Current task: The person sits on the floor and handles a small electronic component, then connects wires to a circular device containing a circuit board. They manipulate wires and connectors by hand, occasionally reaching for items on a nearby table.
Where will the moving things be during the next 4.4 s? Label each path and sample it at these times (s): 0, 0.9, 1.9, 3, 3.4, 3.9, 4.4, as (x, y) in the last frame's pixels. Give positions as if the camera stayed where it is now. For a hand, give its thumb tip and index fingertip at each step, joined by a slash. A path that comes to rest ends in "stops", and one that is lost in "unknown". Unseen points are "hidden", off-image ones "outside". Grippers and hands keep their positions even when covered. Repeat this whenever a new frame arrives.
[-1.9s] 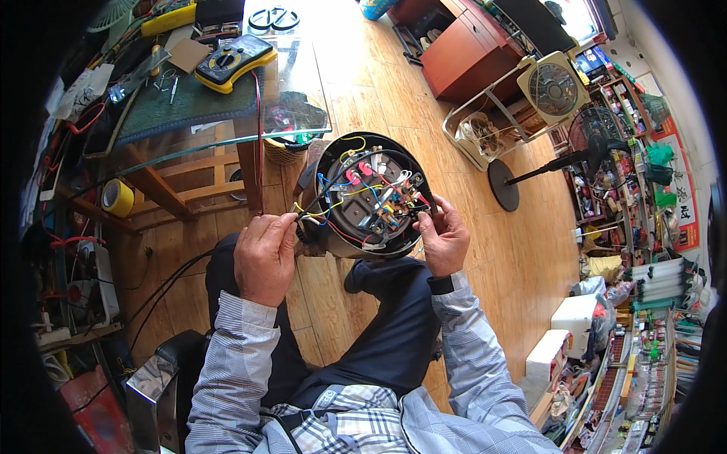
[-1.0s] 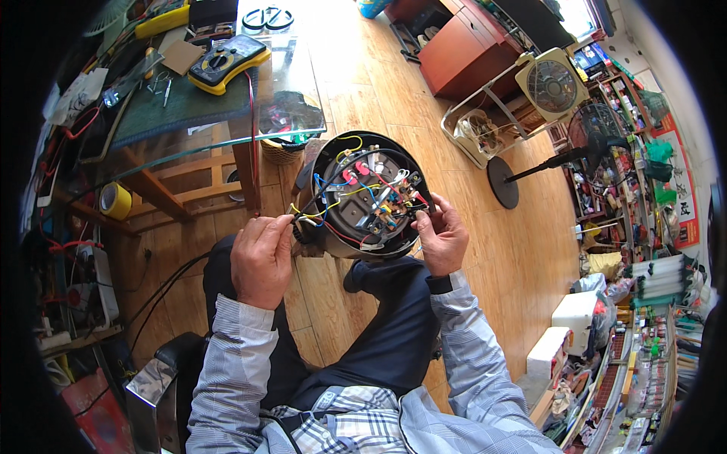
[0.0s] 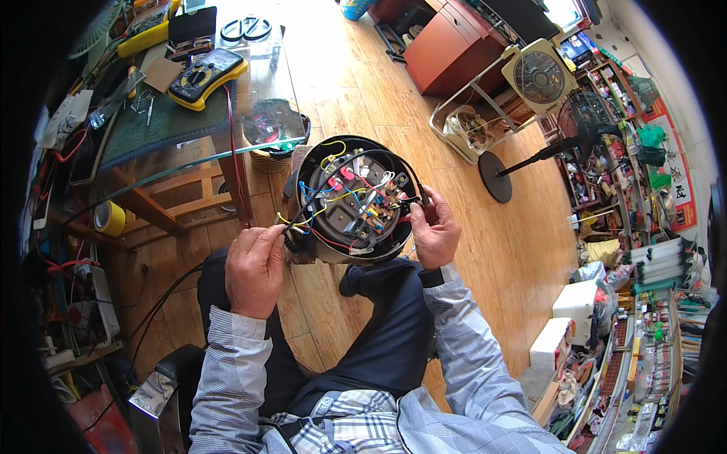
black power cord with plug: (352, 155) (354, 158) (352, 159) (331, 157) stops

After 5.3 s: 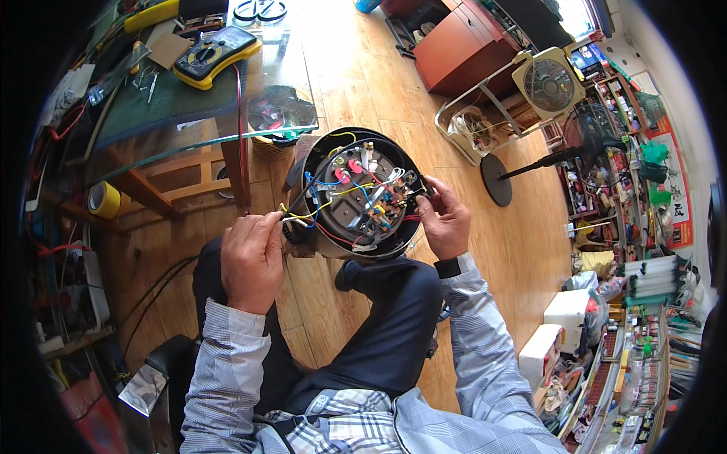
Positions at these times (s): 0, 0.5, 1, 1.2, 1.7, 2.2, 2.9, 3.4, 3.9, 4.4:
right hand: (419, 200)/(425, 177) (417, 201)/(423, 179) (417, 201)/(422, 180) (417, 201)/(422, 179) (418, 203)/(427, 182) (407, 204)/(418, 181) (403, 202)/(412, 180) (407, 203)/(417, 180) stops

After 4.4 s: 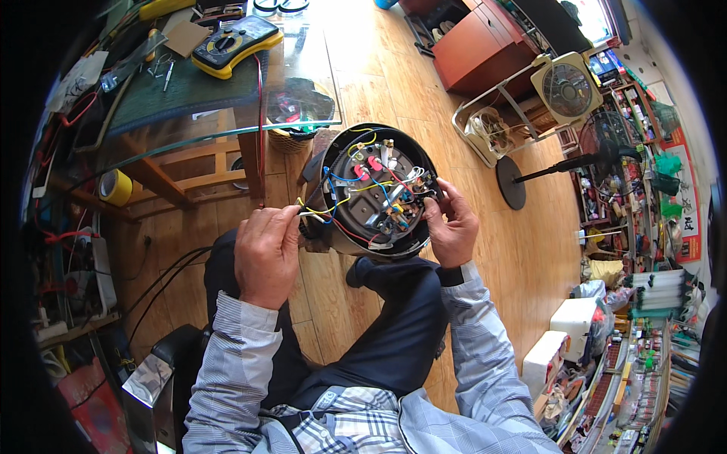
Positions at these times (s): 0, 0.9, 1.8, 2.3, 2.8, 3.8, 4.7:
black power cord with plug: (353, 146) (354, 148) (354, 144) (355, 143) (358, 141) (372, 142) (362, 149)
right hand: (427, 202)/(438, 181) (425, 203)/(436, 181) (425, 202)/(434, 182) (425, 202)/(434, 181) (426, 206)/(439, 183) (429, 223)/(442, 199) (433, 222)/(445, 199)

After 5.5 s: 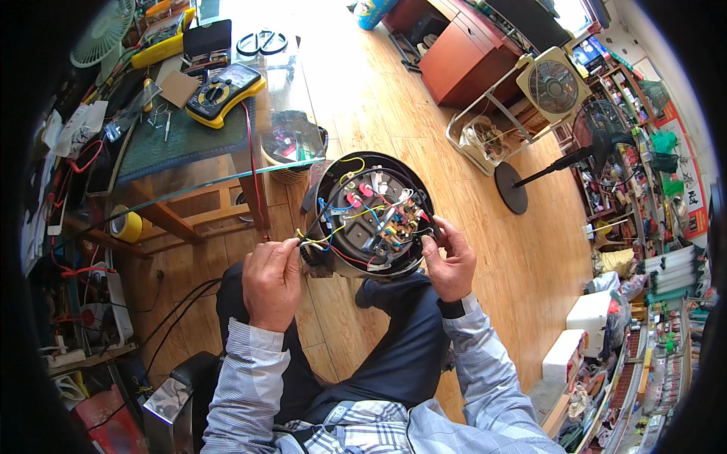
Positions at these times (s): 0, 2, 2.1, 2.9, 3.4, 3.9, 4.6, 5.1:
black power cord with plug: (354, 176) (379, 167) (378, 166) (378, 169) (383, 172) (380, 175) (387, 170) (386, 169)
right hand: (425, 241)/(434, 216) (434, 207)/(443, 188) (434, 207)/(442, 187) (434, 207)/(442, 188) (443, 207)/(453, 194) (436, 210)/(446, 201) stops

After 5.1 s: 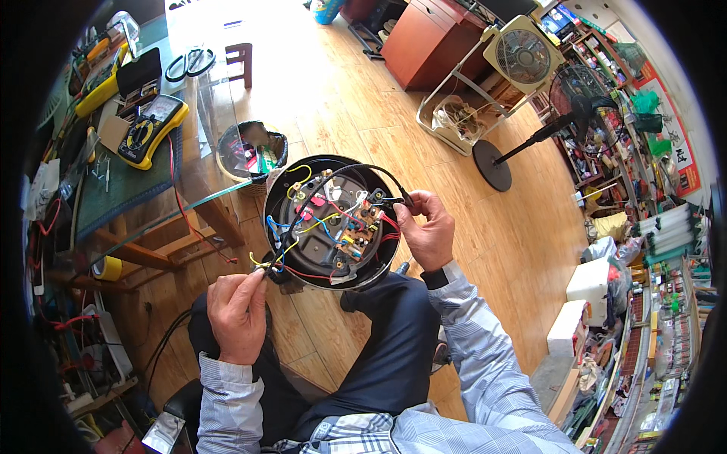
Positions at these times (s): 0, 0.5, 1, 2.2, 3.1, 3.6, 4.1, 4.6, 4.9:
black power cord with plug: (333, 174) (332, 179) (333, 185) (335, 189) (336, 190) (336, 190) (338, 189) (384, 247) (401, 295)
left hand: (263, 285)/(259, 273) (263, 285)/(260, 274) (267, 285)/(262, 274) (267, 285)/(263, 273) (270, 284)/(265, 271) (271, 284)/(266, 272) (272, 285)/(267, 272) (310, 312)/(307, 301) (323, 341)/(323, 331)
right hand: (396, 207)/(407, 197) (399, 207)/(409, 198) (403, 208)/(413, 198) (404, 204)/(415, 192) (405, 204)/(416, 191) (405, 204)/(416, 190) (408, 207)/(420, 194) (418, 314)/(416, 306) (418, 345)/(421, 332)

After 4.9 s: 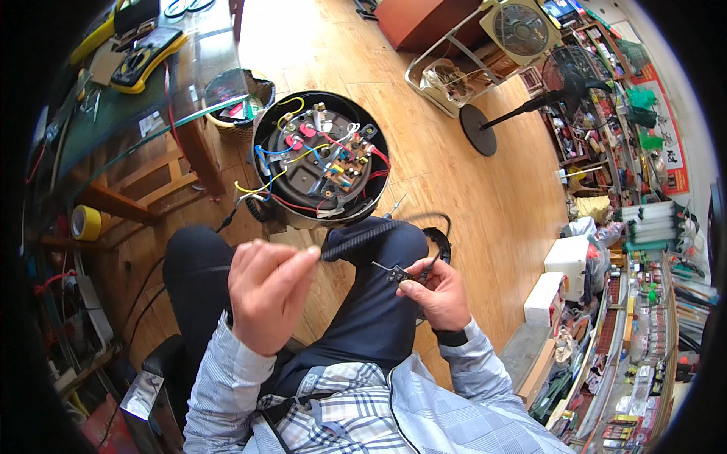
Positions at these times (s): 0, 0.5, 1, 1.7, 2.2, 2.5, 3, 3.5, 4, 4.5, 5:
black power cord with plug: (392, 225) (410, 395) (405, 392) (425, 383) (395, 322) (368, 320) (379, 266) (347, 183) (331, 249) (373, 306) (350, 211)
left hand: (311, 268)/(312, 254) (319, 360)/(335, 358) (309, 358)/(321, 356) (329, 369)/(345, 368) (299, 357)/(304, 339) (238, 368)/(243, 355) (264, 376)/(271, 361) (240, 292)/(239, 276) (214, 335)/(217, 324) (223, 357)/(229, 345) (216, 339)/(219, 329)
right hand: (407, 284)/(409, 271) (449, 290)/(462, 283) (457, 300)/(473, 294) (456, 286)/(470, 277) (449, 281)/(451, 274) (451, 274)/(449, 267) (435, 257)/(431, 251) (435, 216)/(430, 211) (468, 245)/(481, 230) (488, 270)/(507, 262) (461, 267)/(461, 243)

